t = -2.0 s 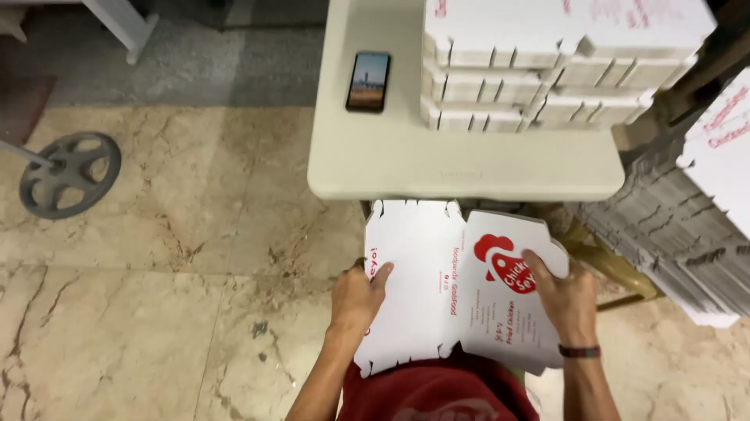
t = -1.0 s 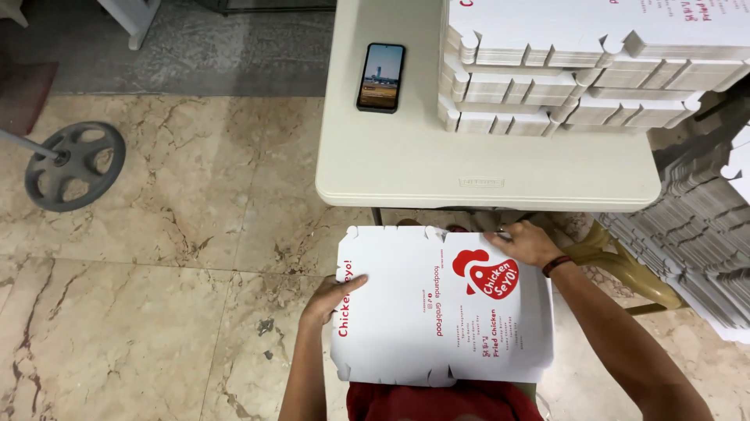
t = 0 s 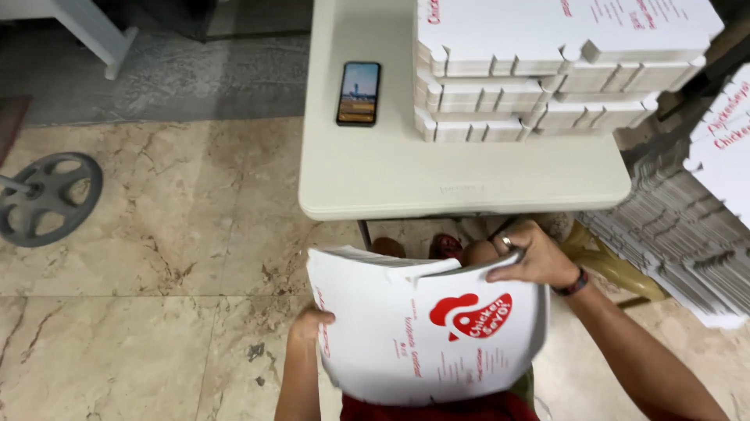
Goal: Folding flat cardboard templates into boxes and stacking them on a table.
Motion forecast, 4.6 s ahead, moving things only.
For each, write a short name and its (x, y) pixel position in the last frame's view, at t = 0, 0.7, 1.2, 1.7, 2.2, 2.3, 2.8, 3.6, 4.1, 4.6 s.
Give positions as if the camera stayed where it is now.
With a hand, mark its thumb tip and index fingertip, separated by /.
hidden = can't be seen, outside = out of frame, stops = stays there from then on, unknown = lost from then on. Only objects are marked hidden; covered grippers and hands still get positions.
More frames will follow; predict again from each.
bundle of flat white box templates: (428, 327) (419, 337) (416, 343) (440, 367) (434, 346) (439, 353) (448, 368) (468, 367) (453, 369) (453, 368)
left hand: (341, 319)/(344, 293) (429, 255)/(406, 276) (403, 285)/(383, 317) (416, 314)/(400, 346) (406, 260)/(393, 291) (403, 262)/(392, 298) (366, 288)/(365, 324) (359, 312)/(357, 342) (353, 321)/(351, 352) (350, 321)/(350, 353)
right hand: (486, 282)/(519, 265) (432, 295)/(477, 286) (428, 334)/(464, 301) (429, 379)/(470, 342) (421, 315)/(456, 292) (431, 328)/(464, 297) (532, 400)/(518, 379) (544, 383)/(514, 353) (521, 415)/(498, 355) (518, 400)/(498, 349)

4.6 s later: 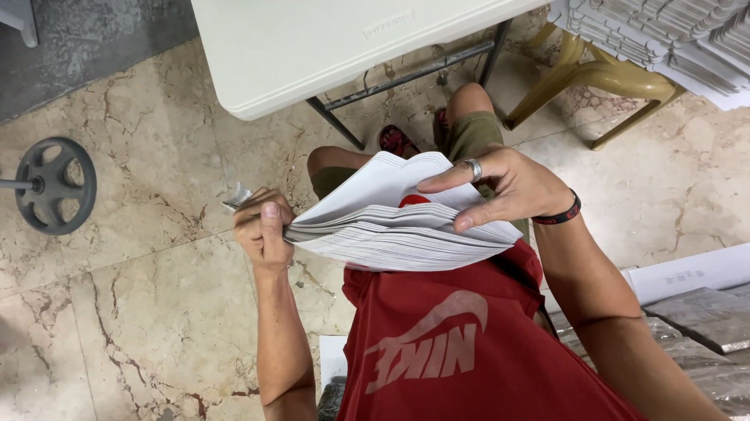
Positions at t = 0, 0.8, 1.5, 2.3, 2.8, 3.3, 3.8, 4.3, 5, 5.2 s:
bundle of flat white box templates: (387, 220) (379, 191) (364, 199) (366, 205) (354, 210) stops
left hand: (270, 203)/(293, 235) (299, 127)/(315, 161) (280, 146)/(303, 181) (285, 155)/(308, 186) (284, 156)/(304, 188) (281, 156)/(303, 190) (281, 160)/(303, 192) stops
right hand: (452, 231)/(423, 188) (445, 161)/(429, 127) (434, 153)/(408, 139) (434, 183)/(418, 145) (435, 169)/(418, 148) (421, 204)/(407, 143) (417, 200)/(402, 145) (420, 165)/(402, 148) (417, 208)/(403, 155) (416, 202)/(405, 155)

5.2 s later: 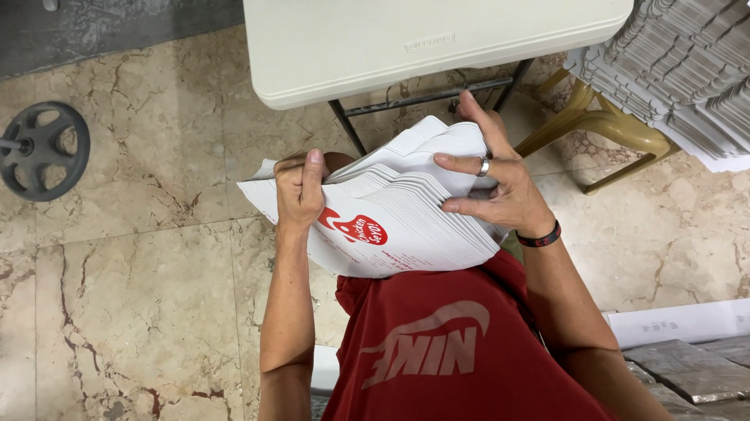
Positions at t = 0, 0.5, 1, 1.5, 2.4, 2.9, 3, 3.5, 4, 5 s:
left hand: (314, 150)/(326, 187) (313, 152)/(326, 186) (318, 150)/(330, 186) (319, 152)/(330, 185) (323, 150)/(318, 189) (323, 151)/(319, 188) (326, 150)/(325, 186) stops
right hand: (440, 207)/(438, 159) (439, 179)/(443, 153) (426, 213)/(421, 163) (428, 204)/(422, 165) (424, 214)/(417, 166) (420, 190)/(417, 164) (420, 188)/(423, 172) (416, 219)/(408, 171) (419, 213)/(410, 175) (420, 205)/(414, 180)

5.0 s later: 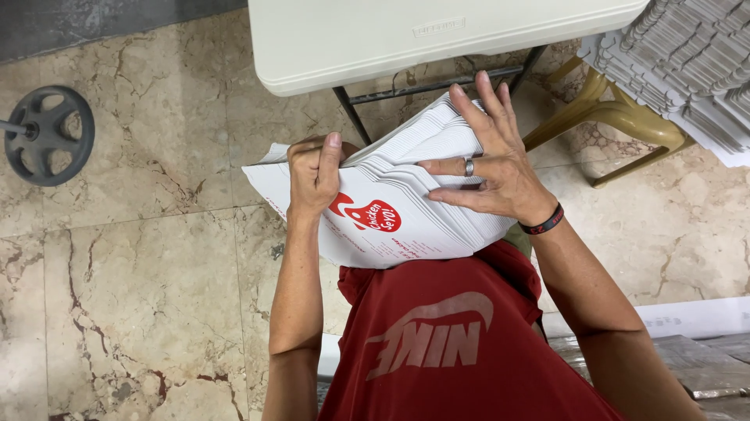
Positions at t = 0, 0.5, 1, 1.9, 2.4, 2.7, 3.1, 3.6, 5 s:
bundle of flat white box templates: (382, 192) (432, 185) (461, 185) (444, 179) (467, 157) (467, 157) (478, 156) (453, 171) (438, 183)
single flat white box template: hidden outside outside outside outside outside outside hidden (438, 171)
left hand: (334, 137)/(325, 175) (490, 101)/(461, 115) (548, 115)/(508, 133) (521, 113)/(500, 113) (628, 107)/(644, 89) (674, 136)/(689, 114) (620, 157)/(627, 148) (528, 115)/(526, 91) (372, 130)/(359, 135)
right hand: (426, 191)/(421, 165) (541, 147)/(554, 122) outside outside outside outside outside outside (520, 147)/(545, 156)

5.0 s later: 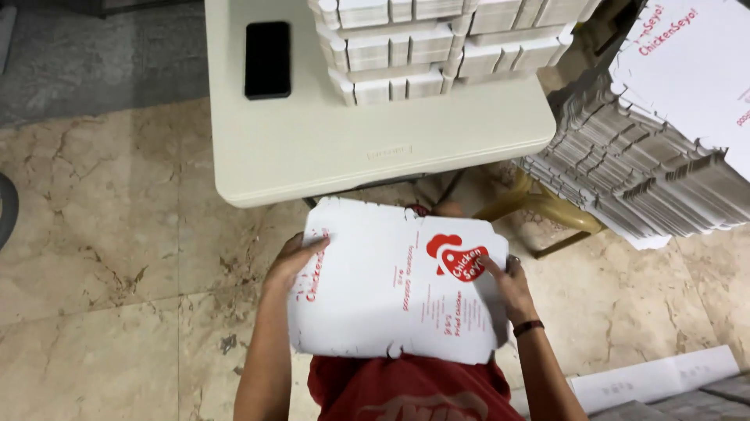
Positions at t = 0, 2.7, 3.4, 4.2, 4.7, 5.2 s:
bundle of flat white box templates: (398, 281) outside outside outside outside outside
left hand: (333, 235)/(319, 235) outside (350, 14)/outside (353, 3)/outside outside outside

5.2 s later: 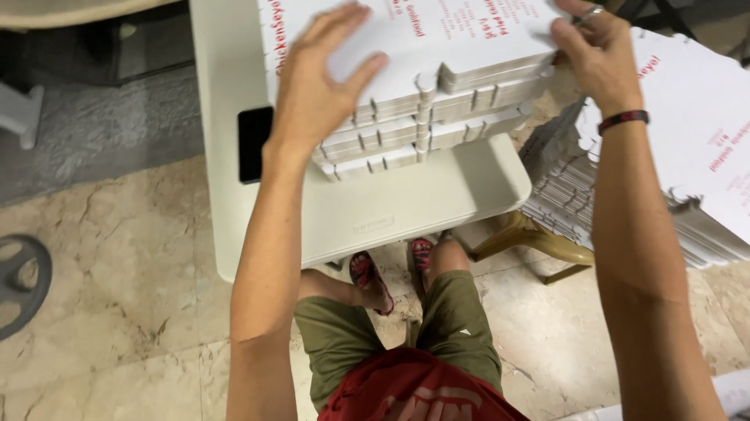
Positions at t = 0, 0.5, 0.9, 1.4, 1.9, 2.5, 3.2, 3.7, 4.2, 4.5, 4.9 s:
bundle of flat white box templates: (408, 47) (406, 45) (409, 48) (404, 50) (412, 59) (420, 56) (415, 55) outside outside outside outside
tall stack of flat box templates: (416, 108) (416, 108) (416, 108) (416, 108) (416, 108) (419, 70) (410, 35) outside outside outside outside
left hand: (383, 64)/(373, 21) (318, 127)/(273, 71) (318, 126)/(280, 69) (318, 127)/(273, 72) (323, 141)/(254, 97) (352, 190)/(310, 160) (334, 118)/(311, 115) (328, 53)/(286, 21) (323, 45)/(287, 25) (318, 27)/(276, 6) (318, 24)/(278, 8)
right hand: (555, 25)/(554, 5) (541, 63)/(571, 6) (537, 64)/(560, 8) (539, 67)/(562, 27) (527, 79)/(566, 25) (492, 152)/(513, 125) (464, 70)/(477, 37) (432, 1)/outside (430, 3)/outside outside outside/(450, 1)

